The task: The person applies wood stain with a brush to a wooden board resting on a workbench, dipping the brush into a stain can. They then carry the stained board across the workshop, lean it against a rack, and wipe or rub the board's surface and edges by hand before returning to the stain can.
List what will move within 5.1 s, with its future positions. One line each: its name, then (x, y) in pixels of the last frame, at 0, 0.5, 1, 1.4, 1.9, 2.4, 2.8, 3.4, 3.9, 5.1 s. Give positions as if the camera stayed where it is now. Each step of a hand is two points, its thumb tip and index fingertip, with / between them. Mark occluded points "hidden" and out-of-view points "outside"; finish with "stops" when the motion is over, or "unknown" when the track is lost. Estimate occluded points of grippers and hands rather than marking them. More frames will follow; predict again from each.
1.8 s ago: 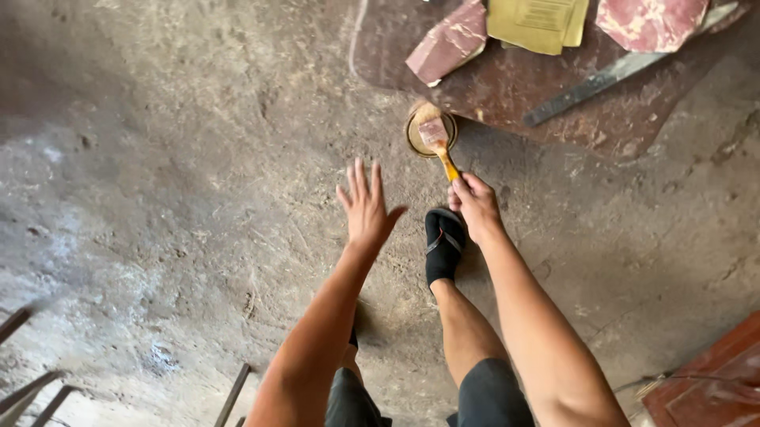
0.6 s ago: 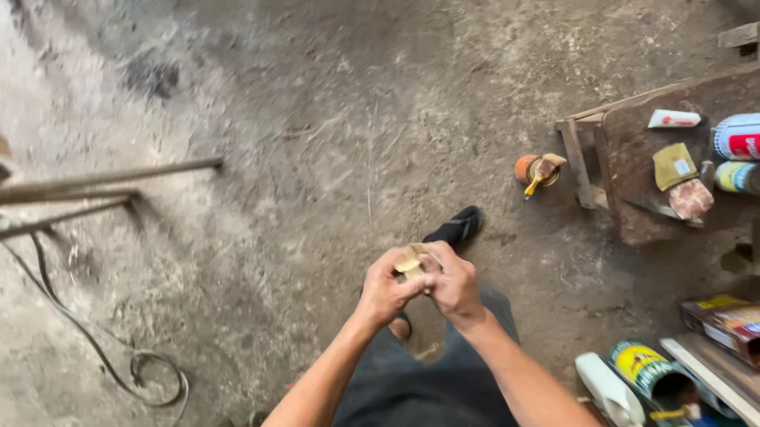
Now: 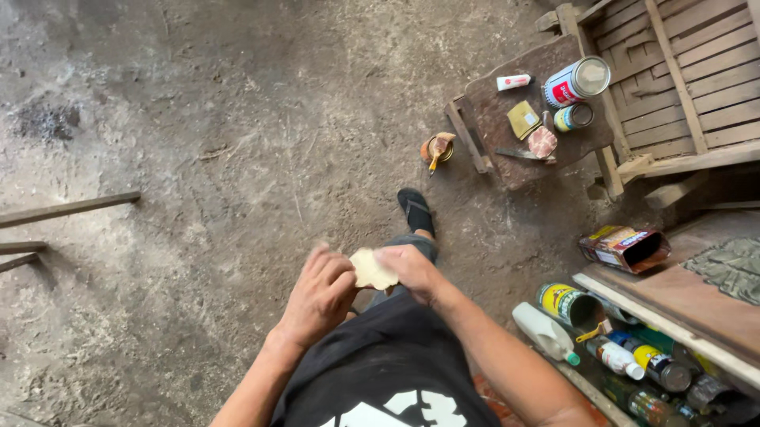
folded reddish sandpaper strip: (372, 268) (343, 227) (313, 235) (163, 328) outside hidden hidden hidden hidden hidden
worn cracked reddish sandpaper piece: (541, 142) (539, 139) (460, 118) (143, 339) outside outside outside outside outside hidden
left hand: (359, 284)/(357, 276) (365, 213)/(354, 200) (300, 221)/(298, 207) (110, 409)/(112, 412) outside outside outside outside outside outside
right hand: (379, 247)/(371, 259) (522, 134)/(556, 118) (451, 99)/(453, 113) (133, 330)/(129, 339) outside outside outside outside outside outside

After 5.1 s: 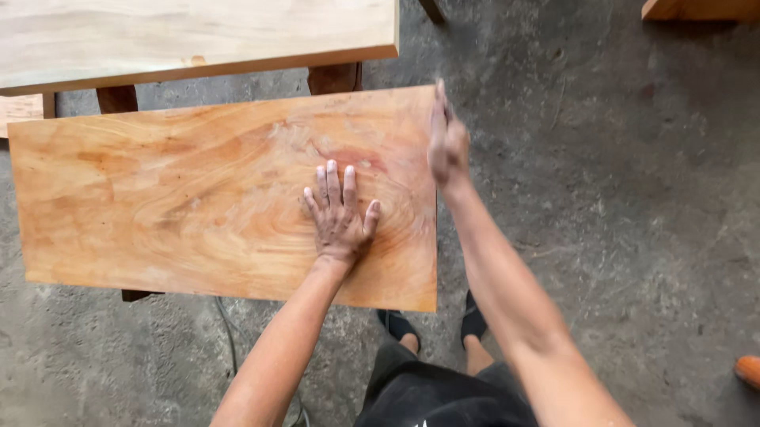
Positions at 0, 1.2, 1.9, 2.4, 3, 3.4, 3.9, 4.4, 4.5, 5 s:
worn cracked reddish sandpaper piece: hidden hidden hidden hidden hidden (439, 274) (469, 305) (486, 288) (478, 272) (423, 251)
left hand: (377, 204)/(348, 168) (373, 206)/(343, 169) (381, 197)/(347, 158) (382, 197)/(348, 159) (377, 200)/(347, 162) (371, 204)/(341, 166) (362, 203)/(343, 175) (480, 304)/(475, 294) (474, 290)/(467, 280) (385, 182)/(345, 162)
right hand: (442, 128)/(435, 138) (436, 241)/(434, 218) (449, 213)/(442, 187) (442, 202)/(432, 184) (441, 235)/(439, 216) (437, 243)/(433, 218) (477, 307)/(466, 294) (483, 291)/(483, 279) (475, 270)/(473, 262) (425, 212)/(422, 216)

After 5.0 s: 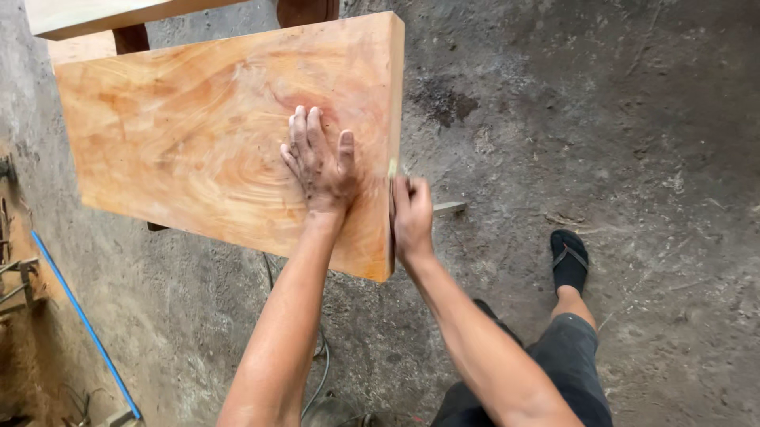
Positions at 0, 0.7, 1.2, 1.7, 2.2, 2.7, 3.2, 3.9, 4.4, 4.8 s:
worn cracked reddish sandpaper piece: (393, 208) (398, 222) (407, 154) (404, 203) (403, 179) (403, 171) (403, 187) (402, 209) (408, 177) (408, 142)
right hand: (398, 165)/(397, 169) (397, 162)/(400, 174) (407, 136)/(408, 155) (405, 150)/(411, 169) (405, 137)/(413, 158) (410, 120)/(417, 140) (411, 135)/(417, 154) (406, 144)/(414, 162) (410, 143)/(418, 165) (411, 128)/(420, 150)

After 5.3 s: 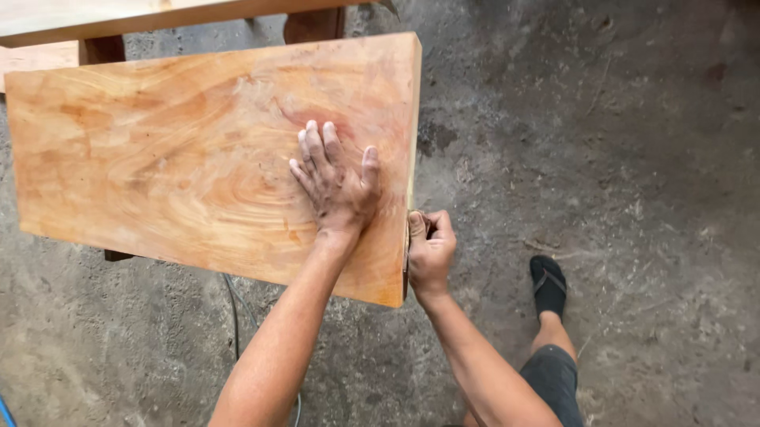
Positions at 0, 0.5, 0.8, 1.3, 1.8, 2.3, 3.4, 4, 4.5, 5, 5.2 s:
worn cracked reddish sandpaper piece: (408, 243) (415, 129) (412, 170) (419, 144) (427, 113) (437, 78) hidden hidden (395, 236) (393, 222) (392, 212)
left hand: (374, 148)/(326, 121) (374, 150)/(326, 122) (373, 150)/(325, 122) (370, 150)/(324, 123) (370, 150)/(325, 123) (365, 151)/(323, 122) (348, 154)/(313, 127) (344, 152)/(311, 125) (339, 158)/(308, 131) stops
right hand: (414, 169)/(422, 188) (419, 124)/(426, 149) (418, 140)/(423, 160) (415, 164)/(418, 175) (417, 137)/(423, 158) (423, 75)/(426, 100) (367, 231)/(408, 189) (402, 316)/(403, 292) (391, 230)/(389, 205) (394, 234)/(388, 207) (400, 234)/(388, 210)

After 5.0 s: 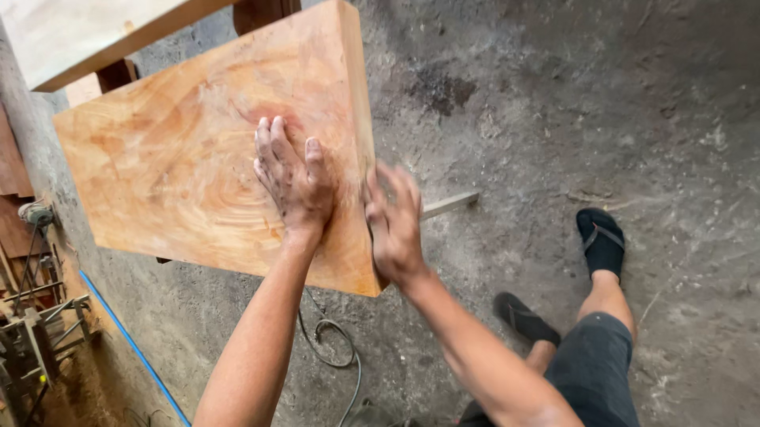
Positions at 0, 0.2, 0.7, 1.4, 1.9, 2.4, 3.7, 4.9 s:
worn cracked reddish sandpaper piece: (369, 204) (365, 194) (403, 226) (455, 270) (305, 158) (305, 189) stops
left hand: (314, 142)/(279, 118) (314, 143)/(278, 119) (315, 143)/(279, 120) (326, 128)/(279, 104) (373, 279)/(341, 251) (484, 320)/(540, 298) outside unknown
right hand: (374, 215)/(368, 187) (379, 215)/(367, 190) (382, 211)/(369, 194) (428, 275)/(431, 272) (314, 207)/(321, 145) (524, 412)/(476, 378) unknown

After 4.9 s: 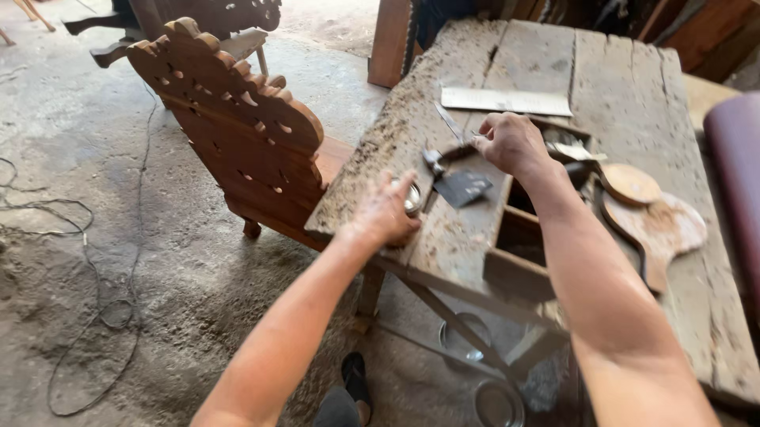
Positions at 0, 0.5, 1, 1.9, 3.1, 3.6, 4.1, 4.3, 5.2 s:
yellow can of wood filler: (408, 199) (285, 180) (210, 336) outside hidden hidden hidden hidden hidden
round metal can lid: (408, 197) (260, 164) (174, 347) hidden hidden hidden hidden hidden hidden
narrow putty knife: (451, 123) (460, 131) hidden hidden hidden hidden outside outside outside
left hand: (420, 226)/(415, 170) (329, 238)/(301, 200) (281, 337)/(226, 331) outside unknown
right hand: (477, 145)/(483, 136) (466, 147)/(476, 140) (342, 176)/(346, 173) outside unknown

